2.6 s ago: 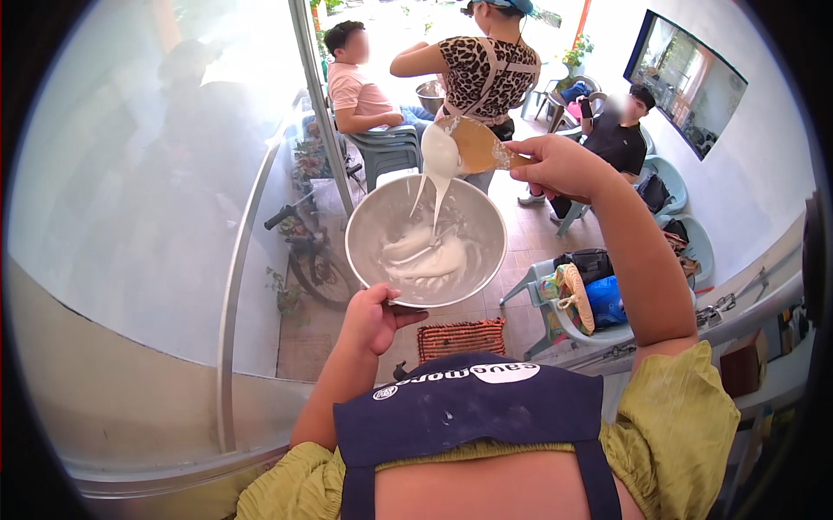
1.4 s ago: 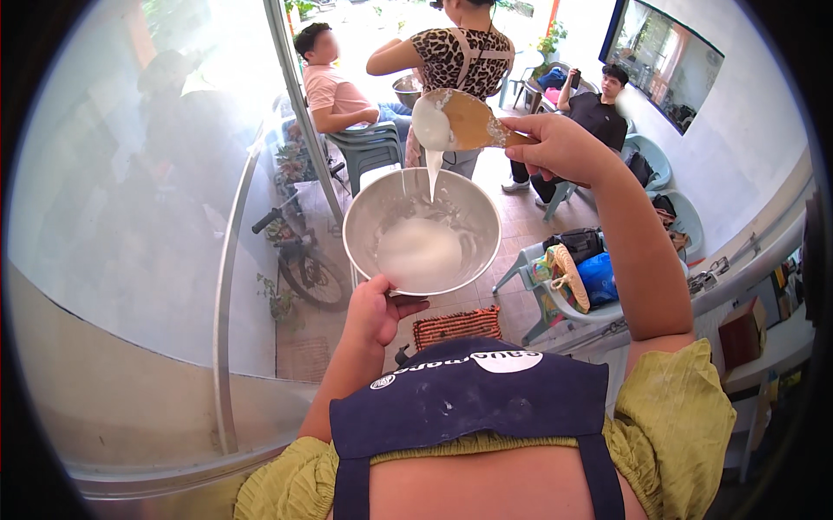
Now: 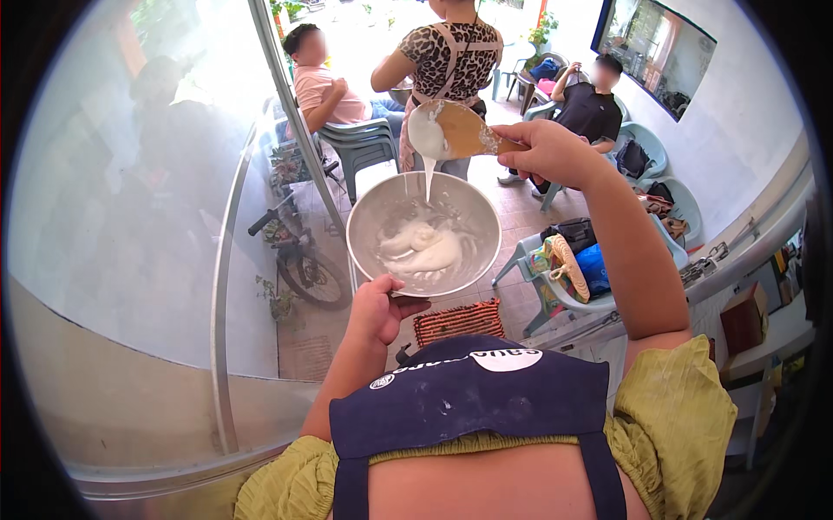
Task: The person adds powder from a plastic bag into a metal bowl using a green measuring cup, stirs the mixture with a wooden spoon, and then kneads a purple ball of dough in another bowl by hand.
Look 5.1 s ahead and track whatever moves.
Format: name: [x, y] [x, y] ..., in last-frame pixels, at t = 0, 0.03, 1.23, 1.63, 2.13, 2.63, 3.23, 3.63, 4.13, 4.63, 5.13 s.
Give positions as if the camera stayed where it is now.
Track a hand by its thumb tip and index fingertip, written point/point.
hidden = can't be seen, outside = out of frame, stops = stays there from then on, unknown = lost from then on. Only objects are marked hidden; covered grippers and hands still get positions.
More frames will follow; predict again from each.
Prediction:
metal mixing bowl with white batter: [423, 234] [423, 234] [421, 231] [420, 230] [418, 227] [417, 228] [420, 231] [421, 227] [427, 182] [416, 165] [401, 159]
wooden spoon: [471, 135] [471, 135] [463, 150] [460, 154] [457, 159] [456, 163] [458, 202] [441, 227] [454, 159] [455, 101] [444, 91]
left hand: [399, 282]/[407, 269] [398, 283]/[407, 269] [393, 277]/[404, 267] [392, 275]/[402, 265] [390, 273]/[400, 263] [389, 273]/[399, 264] [393, 281]/[401, 266] [419, 271]/[404, 256] [417, 220]/[416, 214] [399, 196]/[404, 192] [380, 190]/[388, 187]
right hand: [504, 159]/[493, 131] [504, 160]/[493, 132] [496, 175]/[480, 147] [492, 177]/[475, 152] [491, 181]/[473, 157] [491, 185]/[472, 160] [488, 208]/[473, 200] [460, 235]/[453, 223] [477, 168]/[464, 159] [483, 117]/[467, 97] [473, 108]/[456, 87]

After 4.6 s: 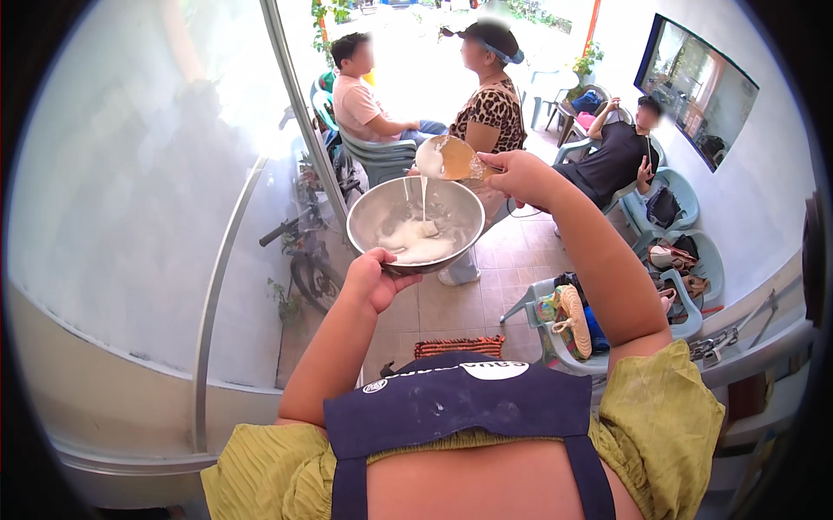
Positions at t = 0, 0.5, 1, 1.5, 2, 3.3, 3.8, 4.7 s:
metal mixing bowl with white batter: [415, 224] [401, 216] [395, 221] [397, 228] hidden [366, 267] [316, 359] outside
wooden spoon: [462, 160] [450, 149] [439, 147] [443, 152] [433, 163] [382, 242] [308, 314] outside
left hand: [391, 257]/[402, 248] [373, 248]/[386, 240] [370, 254]/[380, 246] [372, 260]/[382, 253] unknown
right hand: [490, 183]/[478, 155] [478, 173]/[465, 144] [465, 170]/[456, 141] [469, 175]/[458, 144] [459, 186]/[448, 154] [426, 240]/[401, 234] [357, 286]/[325, 296] outside

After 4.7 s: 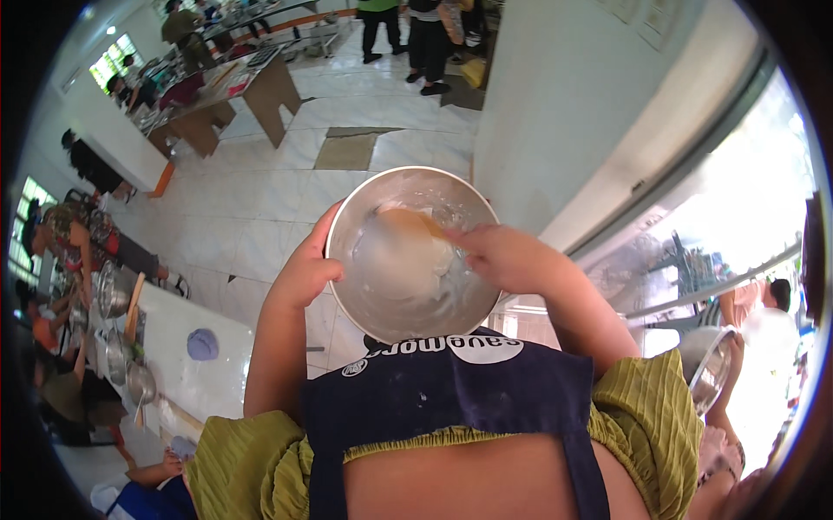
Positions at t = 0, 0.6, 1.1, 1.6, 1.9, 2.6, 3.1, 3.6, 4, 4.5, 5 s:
metal mixing bowl with white batter: [414, 255] [414, 193] [484, 170] [450, 122] [408, 74] [307, 51] [267, 55] [207, 81] [189, 90] [175, 97] [148, 123]
wooden spoon: [429, 227] [423, 175] [499, 160] [469, 99] [416, 65] [312, 45] [264, 48] [217, 76] [191, 80] [183, 88] [153, 113]
left hand: [337, 271]/[349, 203] [351, 186]/[372, 143] [431, 137]/[463, 114] [406, 96]/[438, 79] [367, 58]/[396, 46] [276, 52]/[285, 40] [238, 59]/[245, 49] [185, 83]/[194, 73] [170, 93]/[177, 85] [158, 102]/[163, 96] [133, 126]/[139, 120]
right hand: [479, 253]/[452, 222] [465, 202]/[444, 181] [516, 198]/[510, 177] [477, 122]/[479, 112] [432, 75]/[429, 72] [334, 36]/[327, 40] [281, 36]/[275, 43] [228, 57]/[224, 65] [206, 63]/[199, 72] [191, 71]/[188, 80] [162, 94]/[158, 103]

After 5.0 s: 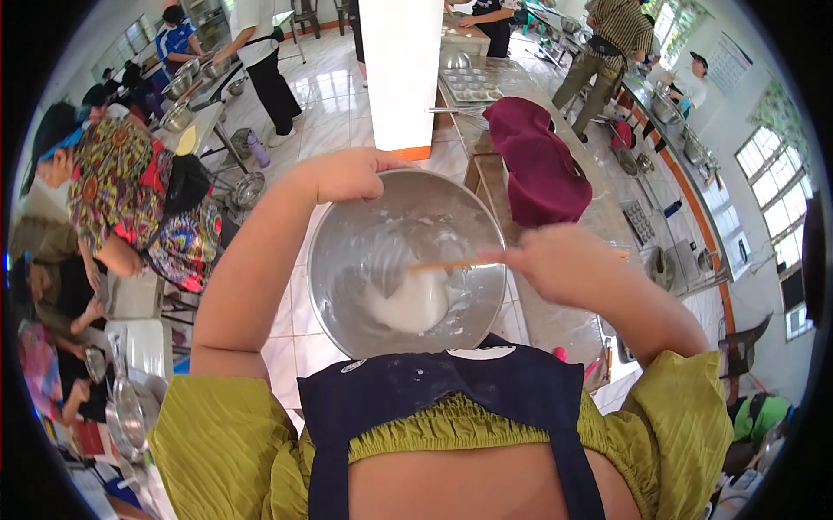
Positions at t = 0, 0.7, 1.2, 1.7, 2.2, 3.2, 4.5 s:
metal mixing bowl with white batter: [407, 264] [441, 153] [470, 119] [476, 112] [477, 104] [463, 103] [481, 110]
wooden spoon: [449, 264] [476, 133] [462, 107] [480, 99] [505, 109] [447, 107] [487, 116]
left hand: [372, 196]/[417, 179] [419, 101]/[453, 99] [480, 77]/[505, 88] [524, 86]/[530, 97] [529, 84]/[541, 101] [515, 77]/[524, 95] [519, 88]/[539, 106]
right hand: [533, 264]/[495, 255] [512, 146]/[491, 142] [515, 115]/[494, 111] [516, 109]/[503, 100] [512, 124]/[512, 121] [480, 123]/[473, 113] [512, 135]/[505, 126]

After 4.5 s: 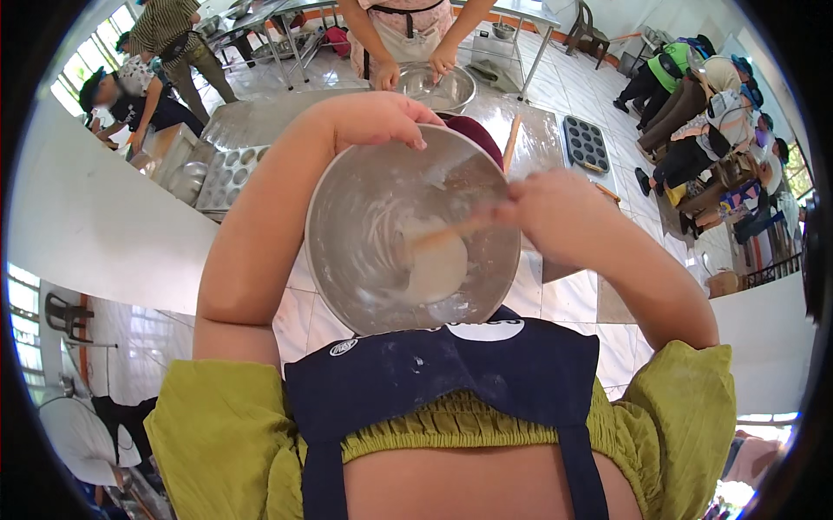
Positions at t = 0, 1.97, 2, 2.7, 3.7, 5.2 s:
metal mixing bowl with white batter: [413, 230] [552, 173] [552, 171] [552, 171] [575, 202] [591, 221]
wooden spoon: [445, 234] [580, 206] [576, 200] [566, 168] [587, 223] [606, 240]
left hand: [422, 150]/[450, 139] [513, 168]/[506, 132] [512, 168]/[506, 132] [513, 165]/[517, 131] [534, 179]/[547, 156] [557, 197]/[569, 175]
right hand: [521, 227]/[480, 219] [602, 227]/[589, 210] [598, 224]/[586, 208] [589, 203]/[576, 186] [602, 248]/[594, 231] [617, 263]/[611, 258]

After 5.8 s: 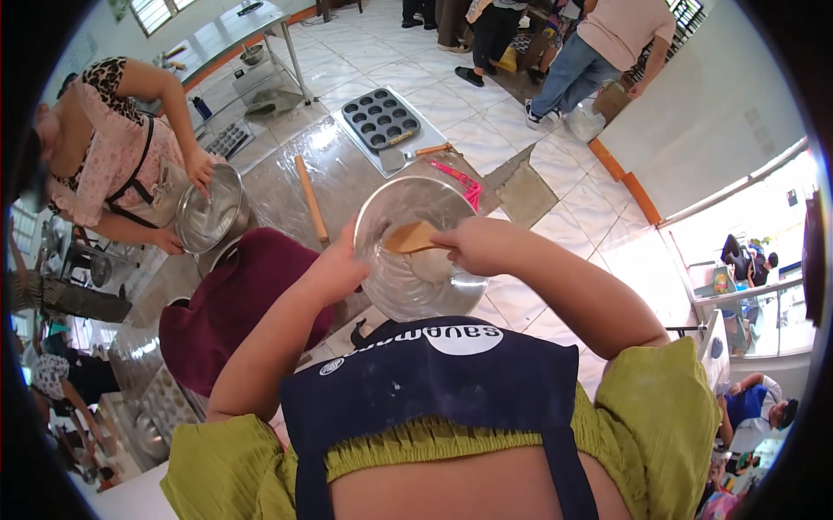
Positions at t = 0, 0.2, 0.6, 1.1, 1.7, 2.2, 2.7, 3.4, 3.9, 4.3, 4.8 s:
metal mixing bowl with white batter: [420, 248] [414, 251] [417, 244] [426, 240] [422, 240] [429, 243] [420, 240] [415, 238] [412, 241] [411, 240] [403, 244]
wooden spoon: [418, 238] [433, 272] [440, 259] [432, 248] [440, 285] [431, 240] [441, 270] [440, 265] [439, 261] [437, 247] [434, 230]
left hand: [368, 262]/[364, 213] [364, 266]/[358, 218] [367, 257]/[359, 211] [373, 256]/[365, 206] [370, 258]/[357, 212] [378, 260]/[368, 215] [370, 260]/[356, 217] [366, 260]/[355, 221] [366, 264]/[355, 219] [364, 264]/[354, 222] [367, 280]/[354, 239]
right hand: [459, 259]/[440, 247] [470, 280]/[452, 273] [465, 267]/[456, 257] [467, 267]/[454, 251] [468, 296]/[456, 282] [457, 260]/[445, 243] [471, 289]/[456, 270] unknown

